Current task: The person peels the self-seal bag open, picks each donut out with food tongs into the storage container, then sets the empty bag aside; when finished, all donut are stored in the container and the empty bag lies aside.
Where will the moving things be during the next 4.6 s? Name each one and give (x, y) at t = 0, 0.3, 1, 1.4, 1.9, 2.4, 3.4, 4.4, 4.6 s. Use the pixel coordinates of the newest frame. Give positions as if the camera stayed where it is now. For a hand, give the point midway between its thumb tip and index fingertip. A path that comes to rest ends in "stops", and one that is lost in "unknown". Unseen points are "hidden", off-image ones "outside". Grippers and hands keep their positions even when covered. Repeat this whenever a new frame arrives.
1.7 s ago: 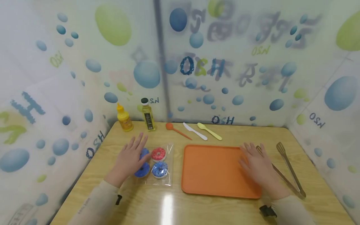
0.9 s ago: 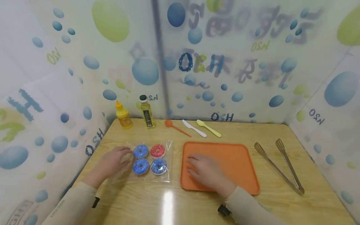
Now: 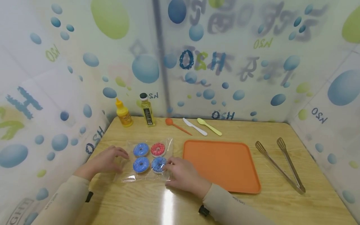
right hand: (161, 178) (163, 181) (162, 180) (163, 178) (164, 176) (171, 172) (162, 160) (167, 164) (169, 165)

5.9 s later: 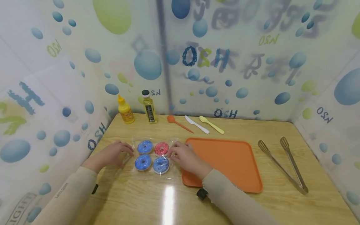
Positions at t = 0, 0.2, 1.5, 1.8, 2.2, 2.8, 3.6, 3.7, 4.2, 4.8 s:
right hand: (166, 159) (167, 159) (171, 153) (170, 152) (171, 153) (175, 154) (178, 157) (180, 157) (183, 159) (185, 157)

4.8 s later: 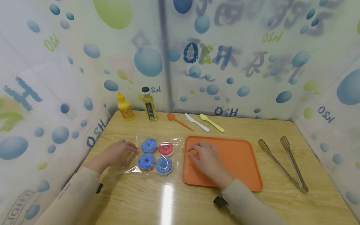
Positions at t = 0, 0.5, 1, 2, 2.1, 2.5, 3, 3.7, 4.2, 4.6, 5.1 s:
left hand: (130, 160) (134, 153) (158, 152) (176, 158) (175, 158) (170, 159) (170, 159) (169, 154) (168, 151) (165, 148) (164, 146)
right hand: (185, 155) (181, 161) (181, 162) (182, 162) (182, 162) (182, 162) (183, 162) (182, 162) (183, 162) (182, 162) (177, 155)

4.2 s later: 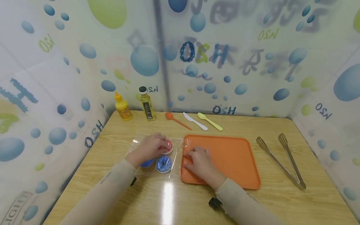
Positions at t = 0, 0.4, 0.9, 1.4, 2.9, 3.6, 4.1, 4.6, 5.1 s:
left hand: (166, 151) (163, 148) (162, 146) (162, 145) (159, 141) (159, 144) stops
right hand: (181, 161) (180, 161) (175, 154) (172, 152) (201, 155) (250, 157) (275, 160) (284, 161) (285, 162)

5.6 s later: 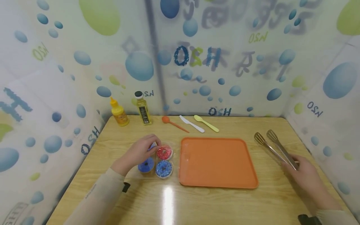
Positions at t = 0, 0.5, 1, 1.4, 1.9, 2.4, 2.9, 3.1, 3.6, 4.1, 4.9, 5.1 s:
metal food tongs: (279, 153) (246, 153) (220, 160) (206, 165) (196, 165) (189, 165) (192, 165) (194, 165) (201, 165) (212, 164) (239, 161) (243, 161)
blue donut with dark sprinkles: (164, 169) (164, 169) (164, 169) (164, 169) (164, 169) (164, 169) (164, 167) (165, 167) (172, 165) (183, 162) (208, 151) (213, 151)
right hand: (282, 158) (252, 159) (226, 166) (211, 169) (202, 167) (196, 165) (198, 166) (200, 166) (207, 167) (218, 167) (245, 165) (249, 165)

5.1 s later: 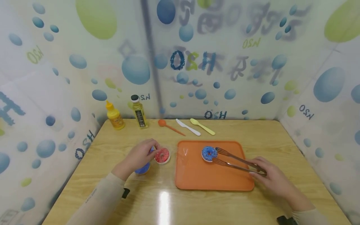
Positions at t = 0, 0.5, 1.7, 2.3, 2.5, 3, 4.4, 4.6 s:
metal food tongs: (239, 162) (251, 160) (242, 162) (210, 166) (199, 165) (190, 162) (191, 161) (195, 163)
blue donut with dark sprinkles: (209, 154) (222, 149) (226, 149) stops
right hand: (245, 167) (257, 165) (246, 168) (216, 170) (205, 168) (196, 165) (193, 163) (198, 165)

